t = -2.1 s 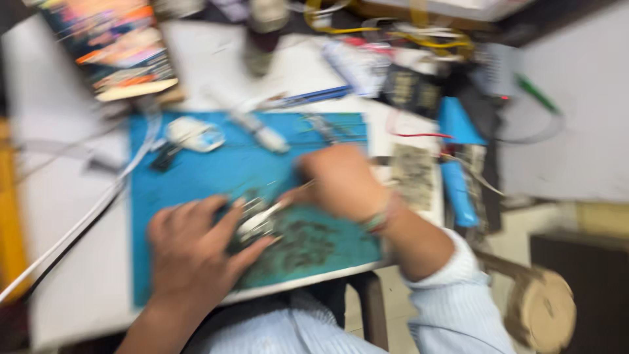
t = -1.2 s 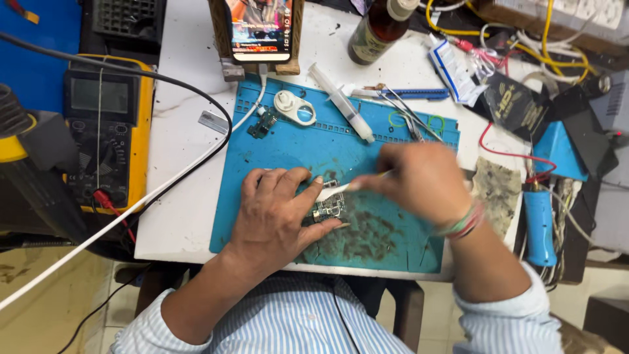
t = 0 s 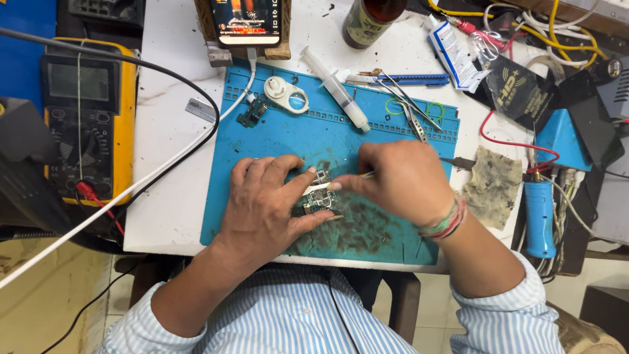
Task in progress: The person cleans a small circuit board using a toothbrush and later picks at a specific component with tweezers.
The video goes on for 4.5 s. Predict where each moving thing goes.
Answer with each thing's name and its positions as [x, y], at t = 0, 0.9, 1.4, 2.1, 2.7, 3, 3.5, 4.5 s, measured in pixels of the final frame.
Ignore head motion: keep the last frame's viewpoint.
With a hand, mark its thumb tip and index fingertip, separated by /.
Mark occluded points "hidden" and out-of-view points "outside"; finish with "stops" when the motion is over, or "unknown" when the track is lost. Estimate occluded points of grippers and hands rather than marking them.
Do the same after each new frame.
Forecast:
yellow and white toothbrush: [329, 185] [340, 176] [339, 175] [331, 181] [347, 171] [349, 164] [333, 182] [343, 185]
left hand: [329, 220]/[310, 174] [330, 222]/[311, 174] [329, 221]/[309, 172] [327, 222]/[309, 172] [332, 220]/[298, 173] [332, 222]/[296, 173] [329, 223]/[295, 170] [325, 220]/[298, 174]
right hand: [341, 187]/[375, 169] [345, 181]/[380, 166] [348, 179]/[380, 163] [342, 182]/[378, 166] [352, 177]/[389, 165] [357, 170]/[390, 160] [344, 185]/[377, 168] [351, 186]/[381, 167]

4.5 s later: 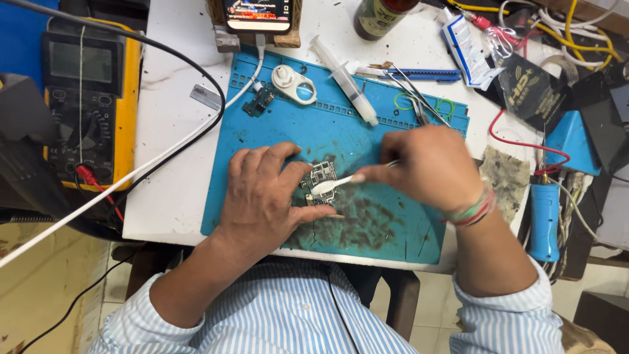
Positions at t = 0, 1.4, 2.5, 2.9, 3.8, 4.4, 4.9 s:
yellow and white toothbrush: [349, 180] [359, 177] [338, 177] [336, 181] [343, 190] [350, 179] [344, 180]
small circuit board with metal shield frames: [320, 183] [319, 179] [319, 181] [320, 180] [322, 195] stops
left hand: [330, 214]/[304, 167] [331, 212]/[304, 168] [331, 209]/[305, 166] [330, 210]/[308, 162] [321, 223]/[320, 176] [318, 229]/[325, 181] [318, 226]/[327, 180]
right hand: [357, 180]/[389, 162] [365, 181]/[394, 159] [351, 177]/[387, 156] [346, 185]/[381, 164] [353, 191]/[379, 163] [357, 182]/[386, 151] [350, 183]/[378, 154]

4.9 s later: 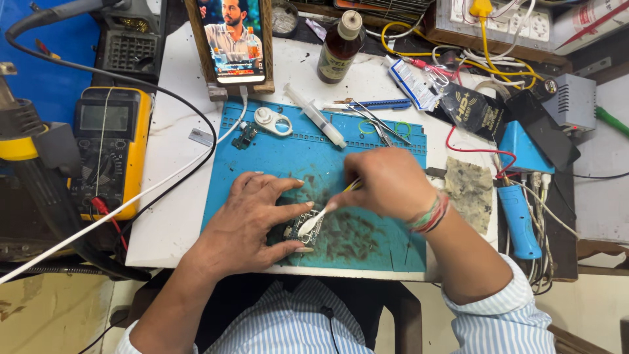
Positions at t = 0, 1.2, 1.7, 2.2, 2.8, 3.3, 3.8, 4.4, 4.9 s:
yellow and white toothbrush: [325, 210] [326, 208] [321, 217] [319, 224] [316, 225] [321, 207] [332, 201] [337, 198] [376, 138]
right hand: [330, 212]/[353, 185] [331, 212]/[352, 186] [329, 216]/[351, 192] [330, 217]/[349, 191] [329, 220]/[350, 192] [332, 206]/[355, 182] [338, 205]/[364, 181] [343, 201]/[369, 177] [381, 137]/[409, 127]

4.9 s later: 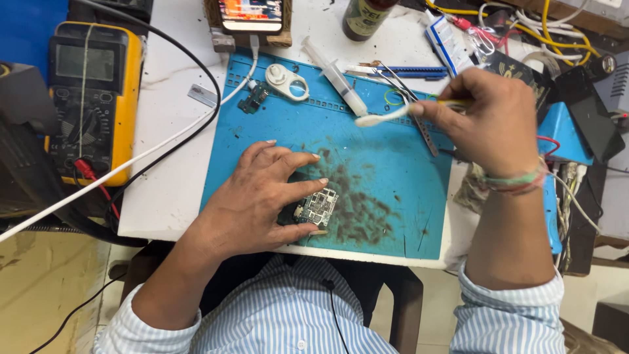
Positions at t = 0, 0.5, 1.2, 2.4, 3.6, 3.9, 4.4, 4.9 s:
yellow and white toothbrush: [409, 110] [386, 81] stops
perforated metal tweezers: [424, 132] [424, 132] [432, 124] [347, 185] [346, 177] [347, 161] [362, 181] [362, 187]
left hand: [315, 235]/[321, 187] [317, 231]/[319, 182] [318, 225]/[317, 177] stops
right hand: [412, 108]/[447, 98] [409, 125]/[424, 114] [431, 115]/[426, 101] [346, 199]/[357, 192] [355, 193]/[356, 184] [396, 176]/[360, 151] [348, 182]/[349, 168] [343, 199]/[341, 191]

